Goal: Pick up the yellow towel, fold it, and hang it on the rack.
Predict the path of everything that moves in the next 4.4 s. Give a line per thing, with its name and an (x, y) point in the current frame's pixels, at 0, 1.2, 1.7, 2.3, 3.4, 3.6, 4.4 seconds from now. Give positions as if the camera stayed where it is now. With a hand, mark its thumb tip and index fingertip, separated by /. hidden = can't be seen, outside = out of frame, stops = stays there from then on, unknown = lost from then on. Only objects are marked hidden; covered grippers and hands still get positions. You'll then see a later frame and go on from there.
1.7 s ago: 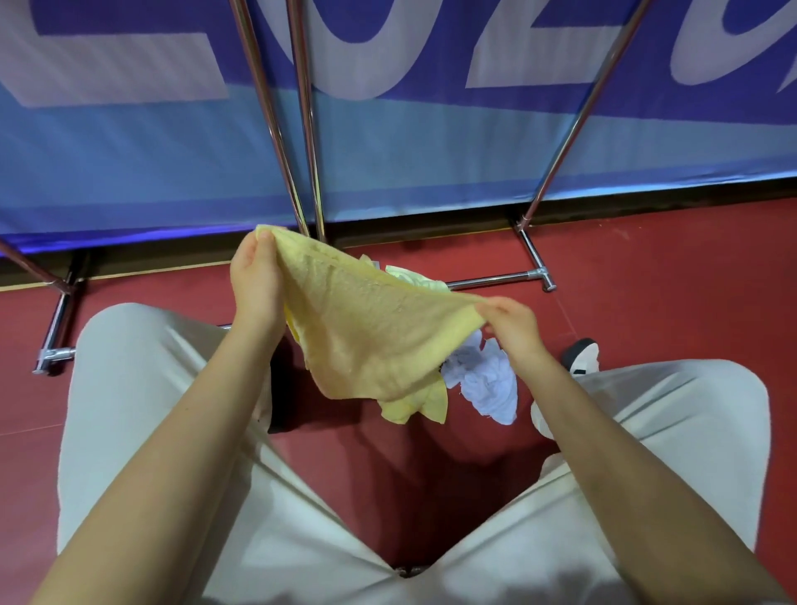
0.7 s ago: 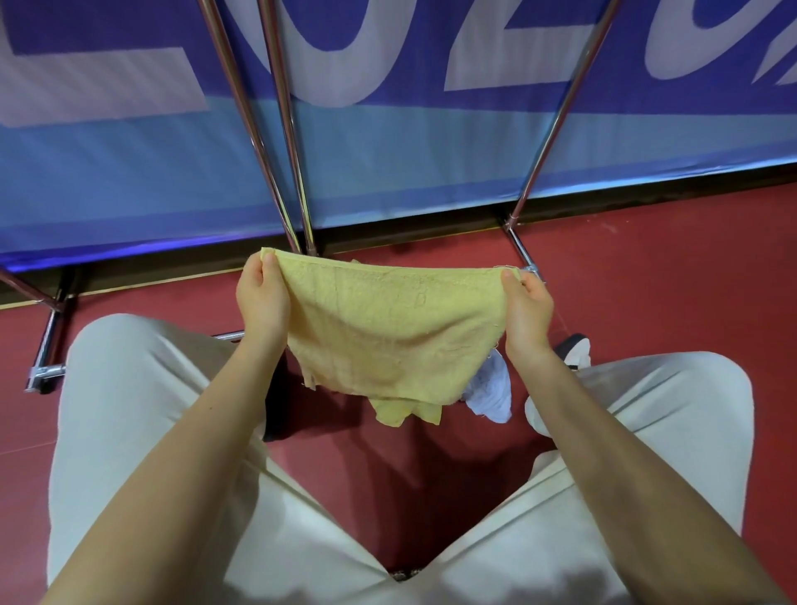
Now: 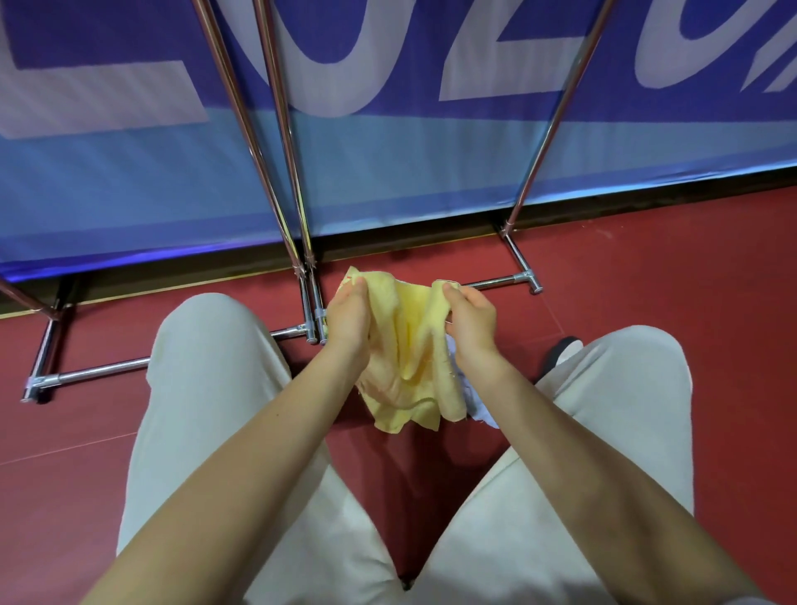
yellow towel: (405, 343) (414, 328) (413, 339) (415, 332) (395, 339) (399, 344) (390, 333)
left hand: (362, 279)/(377, 280) (398, 268)/(419, 266) (409, 285)/(424, 280) (399, 279)/(423, 272) (385, 268)/(404, 263) (381, 272)/(402, 266) (373, 271)/(388, 273)
right hand: (442, 287)/(437, 295) (423, 274)/(412, 265) (421, 286)/(419, 274) (428, 283)/(431, 288) (407, 330)/(405, 322) (420, 333)/(421, 316) (428, 326)/(454, 332)

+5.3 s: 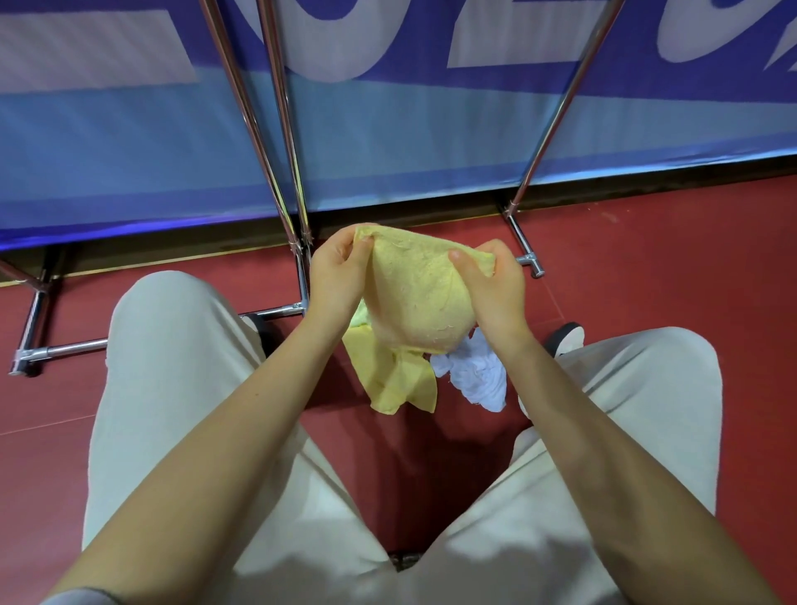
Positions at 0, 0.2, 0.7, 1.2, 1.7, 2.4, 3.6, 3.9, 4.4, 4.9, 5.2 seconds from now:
yellow towel: (417, 289) (415, 311) (411, 308) (404, 298) (416, 312) (405, 271) (356, 282) (395, 250) outside outside outside
left hand: (365, 236)/(383, 229) (375, 237)/(392, 237) (394, 250)/(400, 267) (386, 236)/(400, 261) (399, 243)/(417, 267) (379, 229)/(397, 245) (260, 211)/(272, 221) (282, 209)/(277, 192) outside outside outside
right hand: (453, 251)/(469, 264) (459, 245)/(471, 261) (434, 248)/(433, 264) (423, 257)/(413, 247) (419, 271)/(417, 286) (419, 253)/(417, 270) (391, 284)/(399, 302) (429, 227)/(438, 250) outside outside outside

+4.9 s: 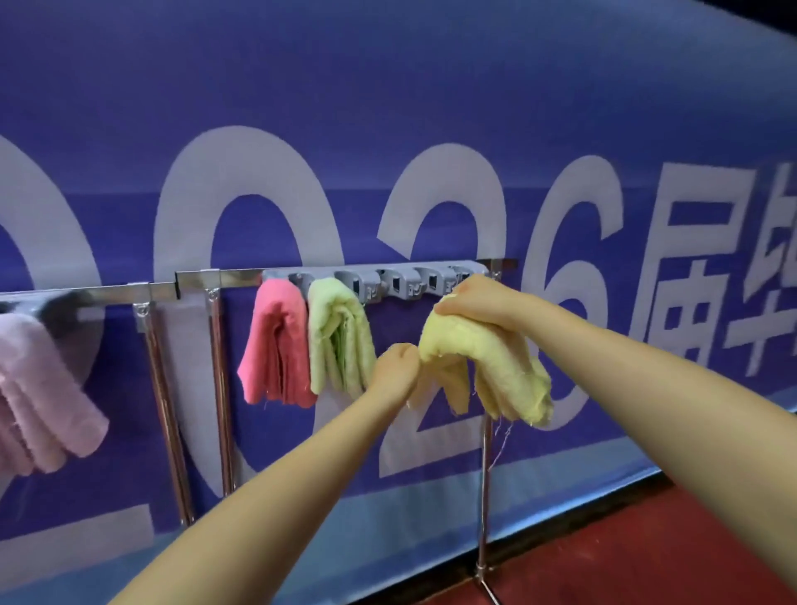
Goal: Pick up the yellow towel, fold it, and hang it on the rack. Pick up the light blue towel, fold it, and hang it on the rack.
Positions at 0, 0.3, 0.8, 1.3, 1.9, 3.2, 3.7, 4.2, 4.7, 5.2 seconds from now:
yellow towel: (476, 355) (430, 328) (396, 309) (392, 333) (380, 333) (386, 325) (390, 355) hidden hidden hidden
left hand: (409, 354)/(418, 371) (379, 308)/(386, 296) (362, 309)/(365, 296) (365, 294)/(365, 279) (373, 314)/(384, 313) (372, 365)/(385, 368) outside outside outside outside
right hand: (435, 306)/(448, 318) (389, 284)/(404, 294) (360, 272)/(364, 276) (378, 272)/(372, 288) (404, 357)/(401, 366) (428, 391)/(428, 393) outside outside outside outside

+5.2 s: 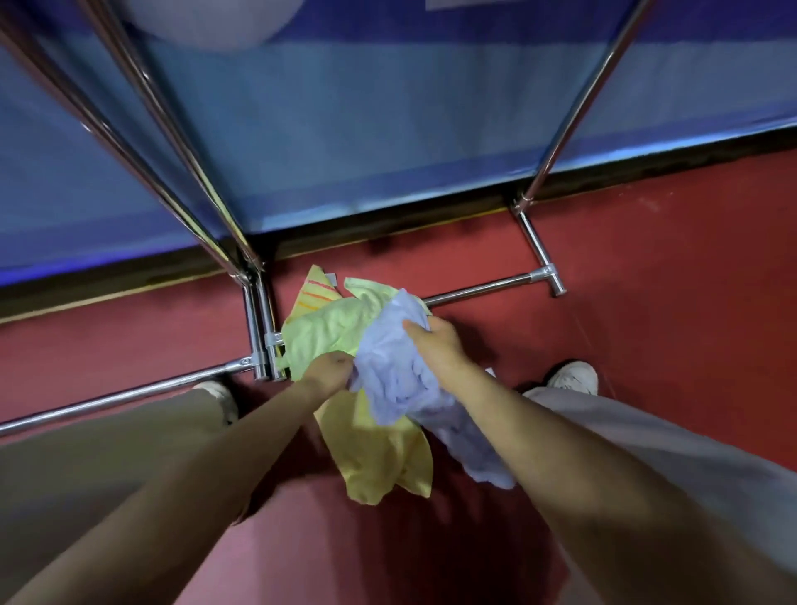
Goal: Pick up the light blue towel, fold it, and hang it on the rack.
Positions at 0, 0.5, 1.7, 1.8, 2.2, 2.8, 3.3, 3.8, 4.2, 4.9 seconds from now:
light blue towel: (417, 380) outside outside outside outside outside outside outside outside outside
left hand: (346, 365)/(358, 380) (265, 426)/(307, 423) (294, 520)/(312, 551) (287, 513)/(307, 546) (274, 497)/(322, 493) (265, 498)/(264, 558) outside (139, 445)/(147, 491) (285, 533)/(326, 532) (190, 523)/(202, 552)
right hand: (407, 324)/(403, 329) (383, 446)/(370, 479) (354, 545)/(347, 490) (332, 554)/(339, 579) (359, 519)/(341, 520) (342, 531)/(345, 564) (362, 549)/(406, 597) (373, 507)/(350, 531) (324, 573)/outside (333, 570)/outside

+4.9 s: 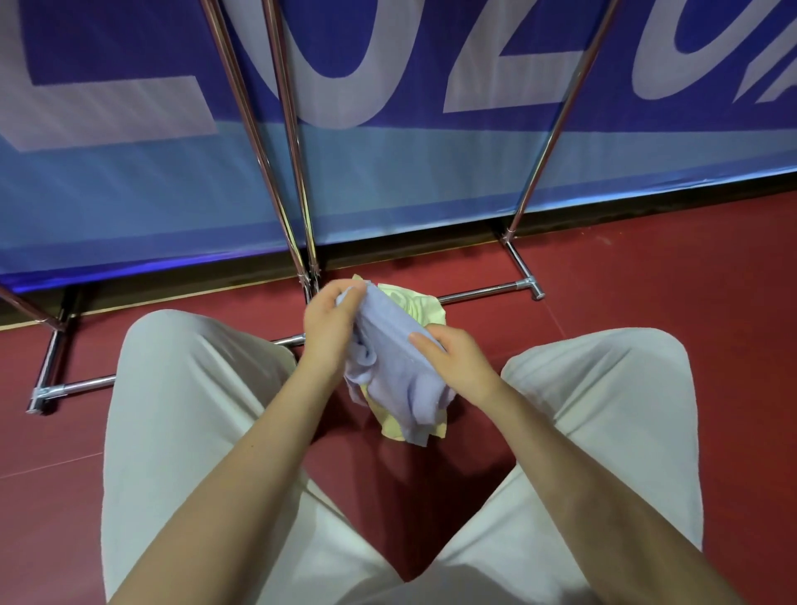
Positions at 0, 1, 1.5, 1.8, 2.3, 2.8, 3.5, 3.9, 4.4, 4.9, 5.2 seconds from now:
light blue towel: (396, 362) (435, 383) (417, 370) (387, 353) (375, 382) (404, 371) (405, 379) (403, 359) (401, 347) (393, 350) (384, 346)
left hand: (360, 289)/(369, 292) (421, 319)/(443, 323) (386, 297)/(392, 315) (317, 277)/(325, 293) (329, 289)/(335, 288) (368, 293)/(375, 294) (390, 299)/(395, 304) (393, 291)/(399, 288) (388, 283)/(401, 282) (382, 281)/(394, 279) (381, 274)/(390, 272)
right hand: (411, 336)/(438, 354) (445, 306)/(433, 317) (433, 328)/(442, 347) (435, 331)/(451, 349) (432, 316)/(420, 315) (422, 314)/(414, 320) (409, 314)/(410, 322) (409, 294)/(409, 303) (403, 280)/(411, 290) (398, 293)/(402, 282) (394, 324)/(404, 335)

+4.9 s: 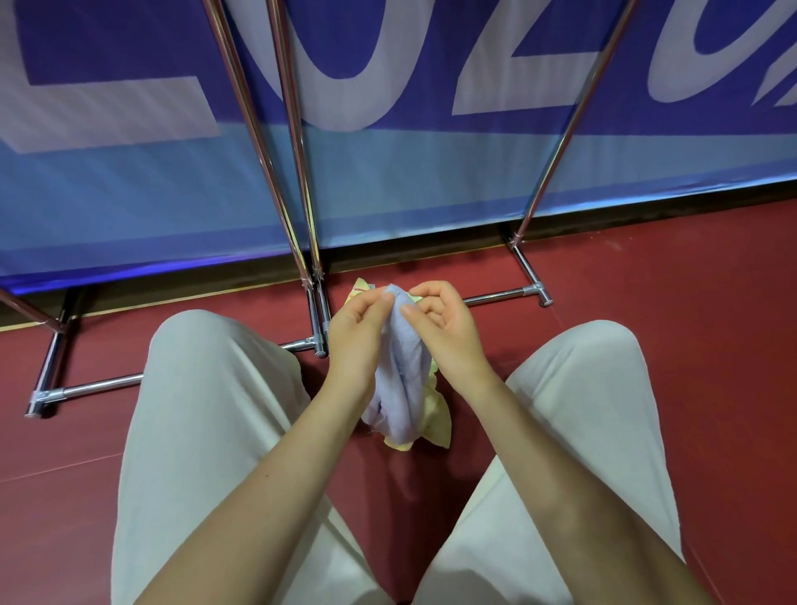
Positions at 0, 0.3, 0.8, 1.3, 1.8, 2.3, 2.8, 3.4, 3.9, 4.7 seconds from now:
light blue towel: (398, 368) (389, 364) (392, 411) (373, 361) (357, 371) (364, 362) (372, 368) (394, 345) (389, 380) (419, 354)
left hand: (388, 295)/(401, 293) (386, 289)/(396, 287) (390, 321)/(389, 323) (332, 284)/(340, 292) (256, 271)/(270, 274) (247, 297)/(255, 306) (250, 297)/(260, 301) (280, 295)/(282, 313) (295, 306)/(300, 324) (398, 300)/(414, 301)
right hand: (404, 308)/(409, 297) (400, 341)/(410, 351) (427, 348)/(432, 356) (410, 383)/(431, 396) (429, 372)/(459, 385) (464, 349)/(458, 345) (498, 327)/(487, 328) (503, 328)/(498, 312) (480, 335)/(485, 345) (441, 322)/(428, 312)

